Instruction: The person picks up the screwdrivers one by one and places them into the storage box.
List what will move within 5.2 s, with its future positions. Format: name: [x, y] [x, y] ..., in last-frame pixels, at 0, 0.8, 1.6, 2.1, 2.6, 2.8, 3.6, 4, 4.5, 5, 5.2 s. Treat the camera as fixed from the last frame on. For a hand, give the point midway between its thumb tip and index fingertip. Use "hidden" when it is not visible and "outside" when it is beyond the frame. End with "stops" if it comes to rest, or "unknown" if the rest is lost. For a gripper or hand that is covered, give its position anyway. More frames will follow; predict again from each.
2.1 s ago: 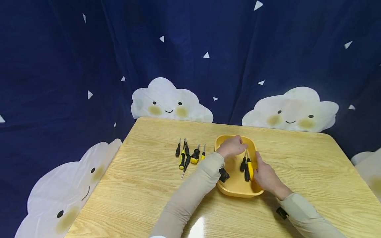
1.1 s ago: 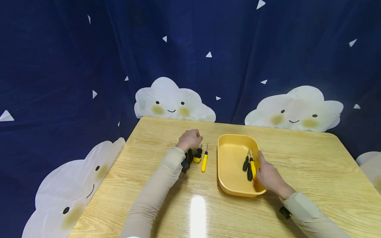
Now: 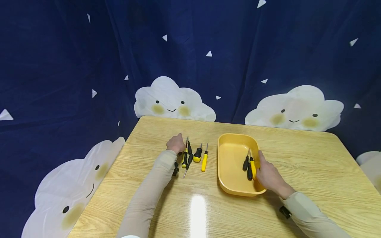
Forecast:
small black screwdriver: hidden [181, 143] [182, 136] [187, 131] [195, 130] [200, 130] [221, 136] [231, 140] [239, 145] [241, 149] [240, 152]
left hand: [185, 140] [185, 143] [186, 137] [189, 132] [199, 131] [204, 130] [225, 131] [235, 135] [242, 141] [245, 147] [244, 149]

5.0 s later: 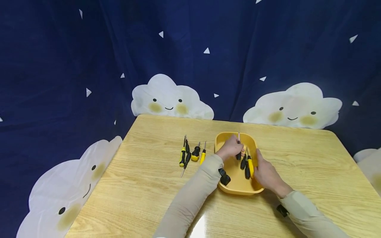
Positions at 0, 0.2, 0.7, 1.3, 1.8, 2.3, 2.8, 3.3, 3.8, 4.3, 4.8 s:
small black screwdriver: [239, 148] [239, 151] [235, 159] [235, 160] [234, 161] [238, 159] stops
left hand: [243, 145] [242, 148] [238, 152] [237, 148] [236, 153] [237, 152] [241, 140] [228, 132] [204, 136] [188, 145] [185, 148]

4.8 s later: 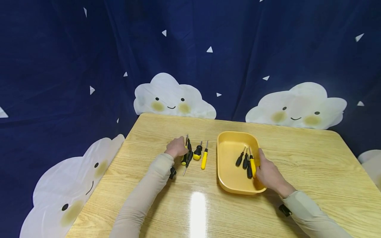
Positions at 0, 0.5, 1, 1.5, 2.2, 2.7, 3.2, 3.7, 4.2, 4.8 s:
yellow and black screwdriver: [184, 156] [183, 153] [179, 149] [185, 141] [200, 138] [215, 140] [230, 143] [236, 147] [239, 153] [241, 160]
left hand: [187, 147] [187, 149] [183, 147] [190, 134] [206, 134] [221, 134] [235, 136] [240, 139] [244, 148] [247, 154]

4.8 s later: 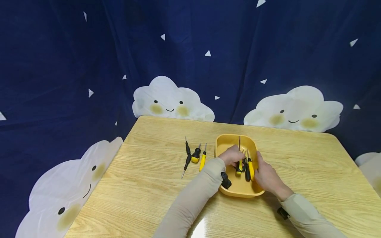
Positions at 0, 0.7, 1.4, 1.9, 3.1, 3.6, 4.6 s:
left hand: [245, 157] [243, 158] [247, 153] [249, 141] [197, 139] [191, 148] [189, 147]

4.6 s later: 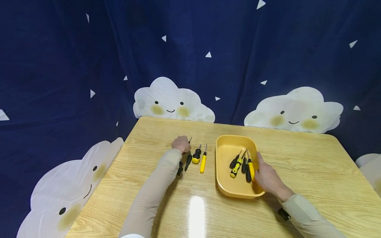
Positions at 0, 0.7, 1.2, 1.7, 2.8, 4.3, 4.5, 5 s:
small black screwdriver: [188, 144] [184, 140] [186, 134] [194, 132] [218, 136] [241, 154] [243, 155] [242, 159]
left hand: [189, 147] [185, 144] [189, 136] [198, 133] [222, 135] [247, 151] [249, 153] [248, 157]

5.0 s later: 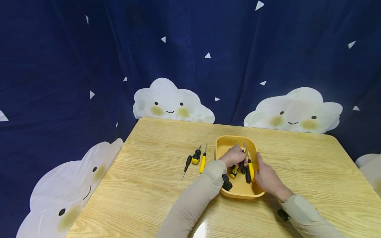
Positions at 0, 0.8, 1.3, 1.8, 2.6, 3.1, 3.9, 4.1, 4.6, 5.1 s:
left hand: [248, 157] [245, 157] [246, 159] [247, 157] [242, 140] [219, 134] [192, 152] [193, 157] [191, 162] [190, 157]

